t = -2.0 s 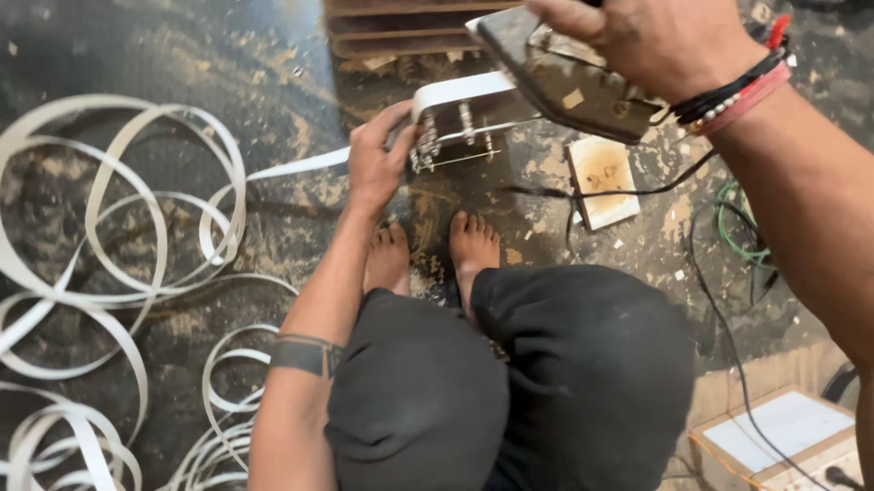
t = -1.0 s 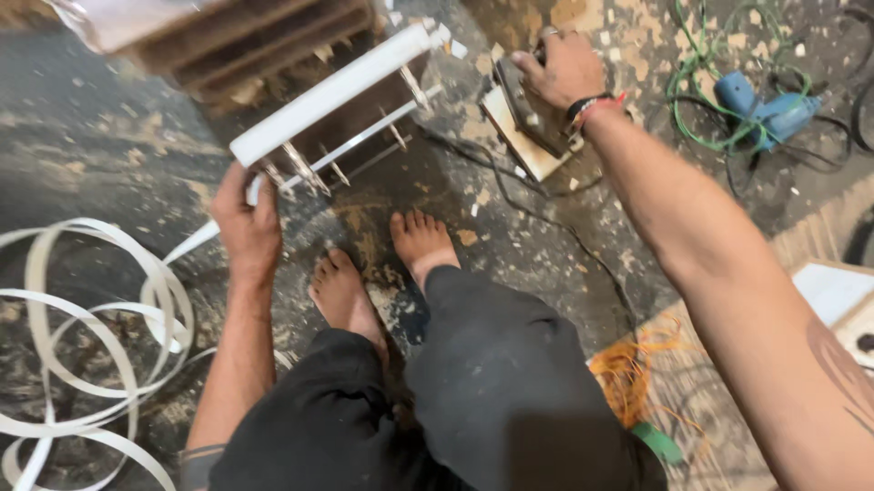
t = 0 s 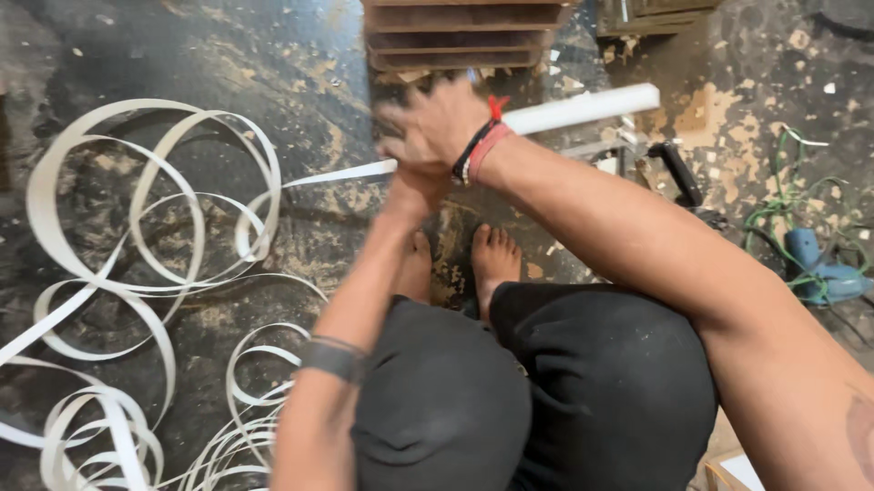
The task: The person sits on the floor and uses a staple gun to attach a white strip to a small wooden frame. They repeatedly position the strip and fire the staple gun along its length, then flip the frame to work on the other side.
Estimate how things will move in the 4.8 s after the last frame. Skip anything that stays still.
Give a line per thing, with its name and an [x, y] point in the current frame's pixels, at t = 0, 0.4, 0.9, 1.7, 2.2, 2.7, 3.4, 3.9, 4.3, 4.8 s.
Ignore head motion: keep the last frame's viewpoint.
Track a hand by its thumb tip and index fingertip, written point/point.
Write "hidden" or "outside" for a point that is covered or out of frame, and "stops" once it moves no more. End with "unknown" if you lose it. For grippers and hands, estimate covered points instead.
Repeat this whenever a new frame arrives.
metal clothes iron with black handle: [662, 170] [662, 170] [662, 170] [662, 170] [662, 170] [662, 170] [662, 170] [662, 170] [662, 170] [644, 186]
small wooden shelf frame with metal rails: [560, 134] [519, 160] [549, 143] [555, 142] [547, 149] [527, 139] [444, 167] [424, 176] [465, 166] [469, 165]
long white edge banding strip: [348, 173] [352, 171] [361, 171] [354, 173] [358, 173] [356, 154] [387, 154] [359, 171] [336, 171] [346, 173]
left hand: [457, 148]/[455, 126] [473, 148]/[469, 128] [467, 150]/[470, 126] [452, 152]/[446, 150] [460, 152]/[465, 135] [471, 130]/[471, 107] [404, 169]/[391, 148] [345, 188]/[340, 164] [451, 161]/[451, 136] [466, 157]/[460, 150]
right hand: [382, 143]/[387, 96] [427, 103]/[455, 89] [662, 11]/[611, 27] [410, 130]/[424, 104] [463, 143]/[469, 87] [527, 123]/[541, 86] [498, 153]/[496, 129] [490, 154]/[490, 133] [483, 153]/[486, 129] [647, 136]/[673, 139]

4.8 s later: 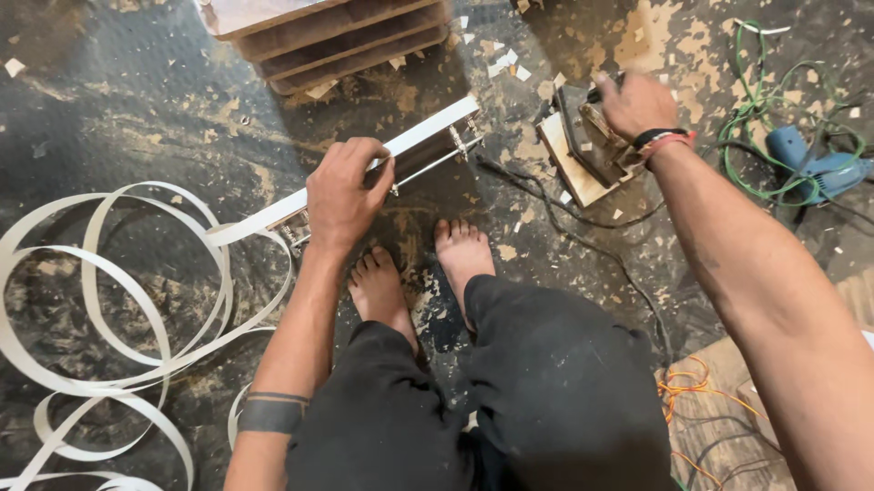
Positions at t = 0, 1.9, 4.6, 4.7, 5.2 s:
metal clothes iron with black handle: [594, 134] [521, 100] [406, 165] [349, 198] [443, 149]
small wooden shelf frame with metal rails: [399, 168] [421, 161] [388, 173] [371, 181] [386, 174]
long white edge banding strip: [270, 215] [285, 209] [261, 213] [249, 214] [340, 171]
left hand: [393, 161]/[384, 155] [417, 155]/[402, 151] [365, 170]/[353, 167] [349, 179]/[336, 172] [325, 192]/[316, 187]
right hand: [589, 77]/[619, 71] outside/[562, 18] [417, 78]/[433, 74] [363, 101]/[386, 92] [440, 80]/[449, 58]

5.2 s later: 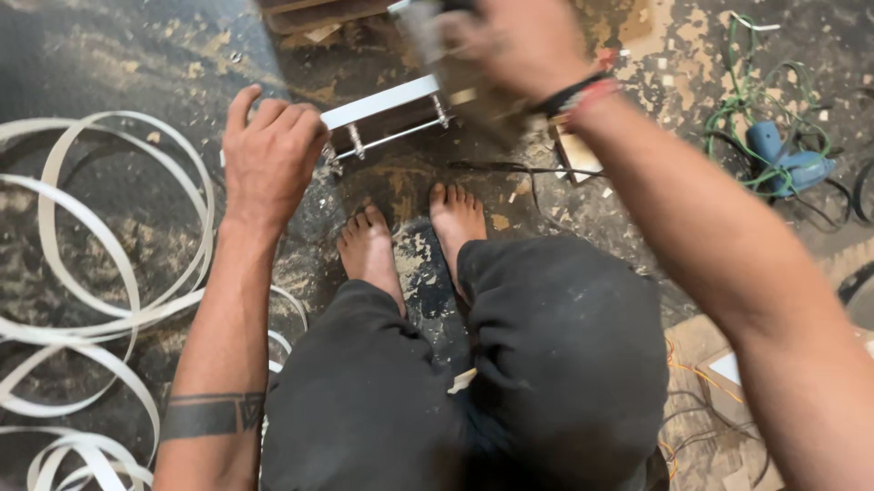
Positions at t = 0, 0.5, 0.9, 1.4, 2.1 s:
metal clothes iron with black handle: [471, 85] [520, 74] [377, 122] [349, 124] [506, 84]
small wooden shelf frame with metal rails: [389, 123] [392, 122] [347, 146] [333, 148] [402, 126]
long white edge banding strip: [341, 115] [343, 117] [305, 128] [305, 128] [339, 96]
left hand: [323, 135]/[315, 129] [327, 133]/[315, 129] [301, 144]/[278, 139] [323, 141]/[298, 116] [333, 113]/[311, 87]
right hand: [453, 29]/[463, 8] [513, 2]/[526, 1] [328, 64]/[349, 35] [309, 65]/[330, 32] [493, 2]/[517, 7]

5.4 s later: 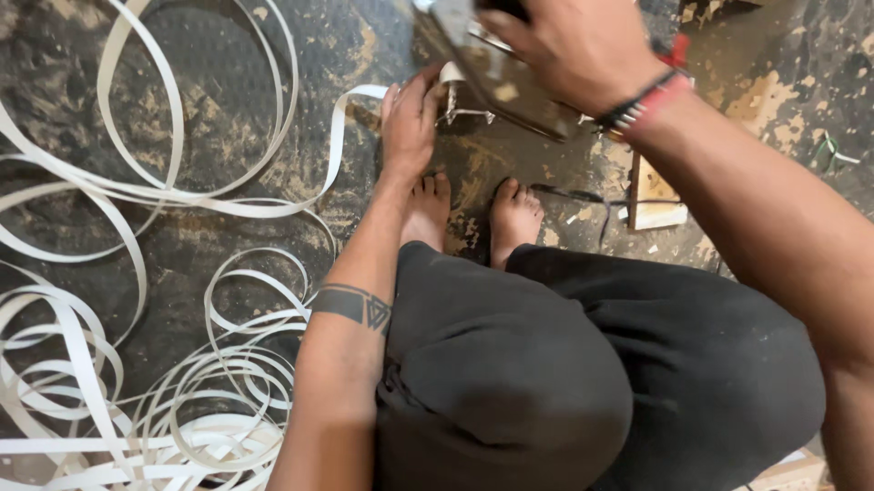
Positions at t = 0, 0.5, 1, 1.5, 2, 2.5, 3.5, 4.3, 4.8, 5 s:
metal clothes iron with black handle: [503, 75] [705, 131] [679, 171] [688, 169] stops
small wooden shelf frame with metal rails: [464, 106] [525, 117] [528, 117] [524, 106] [563, 110] [508, 110] [516, 120] [537, 109] stops
long white edge banding strip: [358, 93] [379, 100] [389, 91] [379, 94] [376, 91] [375, 81] [381, 96] [448, 82] stops
black power cord with connector: [601, 200] [601, 200] [601, 200] [601, 200] [601, 200] [601, 200] [601, 200] [711, 223] [703, 291] [714, 366]
left hand: [436, 77]/[443, 51] [420, 91]/[426, 68] [418, 95]/[418, 75] [423, 90]/[426, 68] [420, 100]/[420, 85] [512, 26]/outside [472, 16]/[458, 33] [470, 7]/[468, 34] stops
right hand: [496, 25]/[513, 10] [734, 66]/[746, 81] [684, 135]/[700, 131] [641, 17]/[616, 29] [388, 57]/outside [645, 58]/[639, 46] [525, 43]/[542, 49] [698, 212]/[733, 217] [676, 302]/[700, 303] [671, 370]/[693, 372]

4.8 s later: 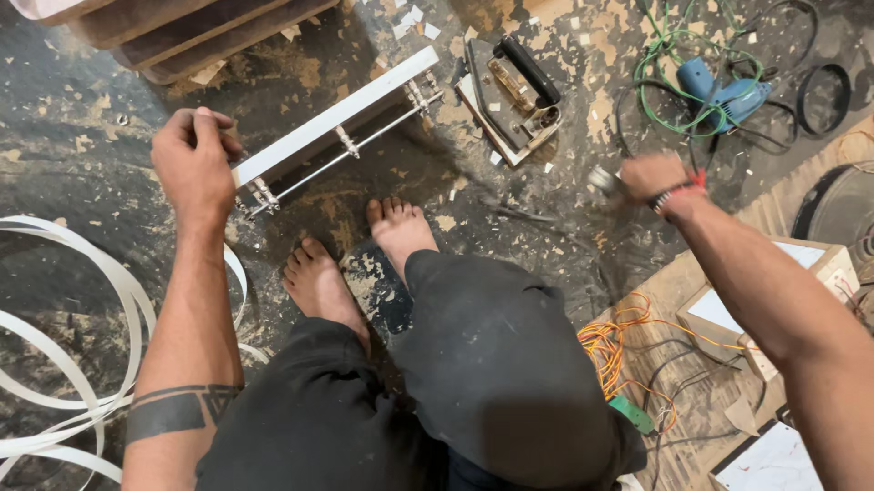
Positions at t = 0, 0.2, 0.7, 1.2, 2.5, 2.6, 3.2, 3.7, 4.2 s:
small wooden shelf frame with metal rails: [341, 136] [344, 134] [341, 135] [342, 135] [360, 122] [336, 146] [320, 138] [316, 143] [306, 109]
long white edge banding strip: [249, 169] [250, 171] [246, 171] [246, 174] [215, 191] [213, 195] [251, 158] [213, 186] [199, 104]
black power cord with connector: [608, 181] [668, 237] [641, 203] stops
left hand: [202, 106]/[227, 125] [201, 108]/[227, 125] [199, 107]/[223, 126] [209, 102]/[228, 114] [351, 64]/[297, 26] [377, 60]/[326, 18] [196, 91]/[228, 96] [168, 172]/[168, 156] [215, 121]/[185, 77]
right hand: [610, 195]/[631, 182] [649, 255]/[672, 243] [524, 199]/[545, 184] [518, 143]/[521, 132] outside/[363, 3] outside/[365, 13] [310, 99]/[294, 60] [299, 144]/[279, 127] [367, 71]/[346, 44]

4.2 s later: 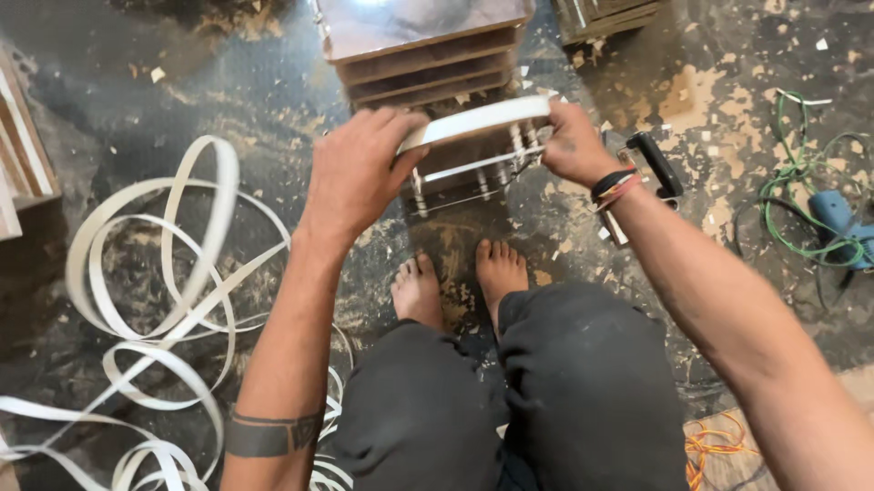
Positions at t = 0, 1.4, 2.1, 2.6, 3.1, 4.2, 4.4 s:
metal clothes iron with black handle: [647, 166] [620, 178] [588, 135] [590, 100] [593, 97] [482, 129] [501, 117]
small wooden shelf frame with metal rails: [475, 157] [481, 150] [484, 153] [478, 155] [482, 154] [439, 176] [445, 169]
long white edge banding strip: [421, 135] [339, 189] [339, 189] [338, 192] [336, 190] [284, 228] [287, 229]
left hand: [426, 149]/[421, 117] [450, 134]/[446, 120] [455, 140]/[451, 132] [462, 138]/[454, 131] [464, 131]/[455, 129] [405, 150]/[401, 139] [403, 150]/[401, 141]
right hand: [522, 141]/[513, 118] [621, 152]/[640, 145] [648, 35]/[616, 79] outside outside/[625, 45] [448, 41]/[473, 28] [474, 34]/[487, 12]

